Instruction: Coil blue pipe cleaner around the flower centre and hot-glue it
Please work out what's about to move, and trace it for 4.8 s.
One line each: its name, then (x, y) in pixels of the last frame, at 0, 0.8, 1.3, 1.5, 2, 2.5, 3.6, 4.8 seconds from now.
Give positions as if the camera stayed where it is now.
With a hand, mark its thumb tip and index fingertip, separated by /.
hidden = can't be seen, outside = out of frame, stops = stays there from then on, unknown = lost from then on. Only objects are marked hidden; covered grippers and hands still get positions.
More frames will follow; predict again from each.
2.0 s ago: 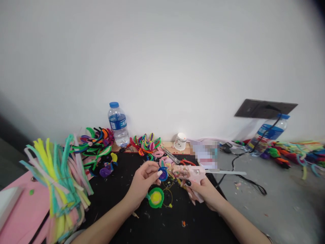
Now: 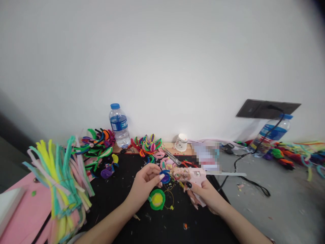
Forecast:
left hand: (163, 175)/(160, 173) (163, 174)/(159, 171) (163, 174)/(159, 171) (163, 174)/(159, 171) (161, 172)/(157, 169) (163, 176)/(160, 173) (164, 177)/(160, 174) (161, 171)/(156, 167)

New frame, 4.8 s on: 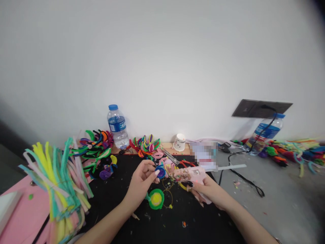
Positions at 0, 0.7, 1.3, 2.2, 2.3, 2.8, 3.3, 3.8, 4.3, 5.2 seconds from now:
blue and purple pipe cleaner coil: (160, 172) (160, 173) (162, 174) (163, 176) (163, 176) (163, 176) (164, 176) (167, 181) stops
pink hot glue gun: (193, 176) (229, 173) (238, 173) stops
left hand: (159, 171)/(155, 167) (159, 171)/(156, 166) (160, 172)/(158, 169) (162, 175)/(161, 172) (162, 175)/(161, 172) (162, 175)/(161, 173) (163, 176)/(161, 173) (167, 181)/(166, 176) stops
right hand: (189, 184)/(191, 189) (231, 182)/(229, 173) (217, 181)/(212, 170) (174, 185)/(168, 171) (174, 185)/(168, 171) (175, 185)/(168, 172) (175, 185)/(168, 174) (174, 183)/(169, 179) (173, 185)/(169, 181) (173, 185)/(170, 177)

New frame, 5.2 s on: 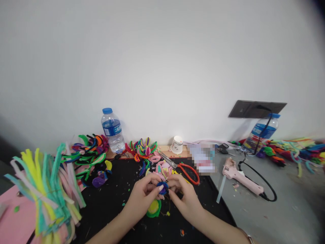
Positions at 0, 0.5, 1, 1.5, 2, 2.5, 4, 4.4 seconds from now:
blue and purple pipe cleaner coil: (162, 188) (163, 188) (164, 189) (164, 189) (164, 189) (164, 190) (165, 189) (160, 182)
left hand: (163, 187)/(163, 183) (164, 188)/(163, 184) (163, 189)/(164, 185) (162, 189)/(164, 187) (163, 189)/(164, 187) (163, 190)/(163, 189) (163, 189)/(163, 190) (159, 182)/(158, 180)
right hand: (170, 190)/(167, 181) (167, 191)/(166, 196) (167, 191)/(166, 198) (168, 192)/(166, 197) (169, 191)/(167, 197) (169, 191)/(167, 197) (169, 191)/(167, 197) (169, 190)/(168, 189)

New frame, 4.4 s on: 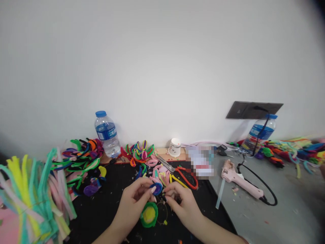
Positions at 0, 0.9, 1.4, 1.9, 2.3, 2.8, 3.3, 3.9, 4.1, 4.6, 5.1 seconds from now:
blue and purple pipe cleaner coil: (156, 188) (159, 194) stops
left hand: (155, 189)/(154, 187) (158, 193)/(157, 192) (159, 194)/(157, 194) (159, 195)/(157, 193) (159, 195)/(159, 194) (158, 197)/(159, 192) (158, 197)/(159, 193) (158, 195)/(159, 195) (157, 195)/(159, 195) (156, 196)/(159, 193) (156, 195)/(160, 192)
right hand: (166, 197)/(165, 195) (167, 195)/(167, 198) (166, 198)/(166, 203) stops

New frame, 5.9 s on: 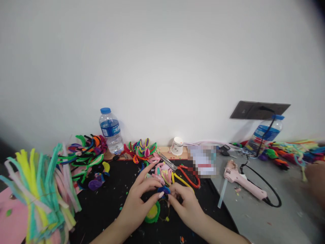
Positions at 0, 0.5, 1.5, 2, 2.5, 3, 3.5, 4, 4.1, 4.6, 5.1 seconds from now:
left hand: (159, 191)/(163, 190) (159, 192)/(162, 191) (159, 192)/(163, 193) (159, 193)/(163, 192) (157, 186)/(158, 177) (152, 181)/(154, 184) (150, 176)/(145, 188) (144, 171)/(146, 184) (144, 170)/(147, 179) (149, 174)/(147, 171) (151, 176)/(150, 171)
right hand: (168, 195)/(168, 201) (168, 195)/(168, 201) (167, 196)/(166, 197) (169, 195)/(165, 193) (169, 191)/(168, 189) stops

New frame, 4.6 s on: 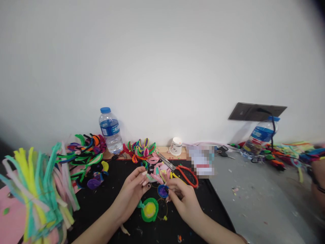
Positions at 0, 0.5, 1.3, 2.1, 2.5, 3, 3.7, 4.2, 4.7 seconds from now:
left hand: (148, 173)/(146, 170) (150, 175)/(148, 170) (147, 172)/(146, 176) (160, 193)/(162, 182) (160, 193)/(163, 188) (159, 190)/(161, 195) (160, 192)/(160, 201) (159, 192)/(163, 193) (159, 192)/(162, 193)
right hand: (169, 190)/(166, 188) (168, 190)/(166, 188) (169, 189)/(166, 188) (168, 191)/(166, 189) (167, 193)/(165, 190) (165, 192)/(165, 191) (165, 193)/(164, 198) stops

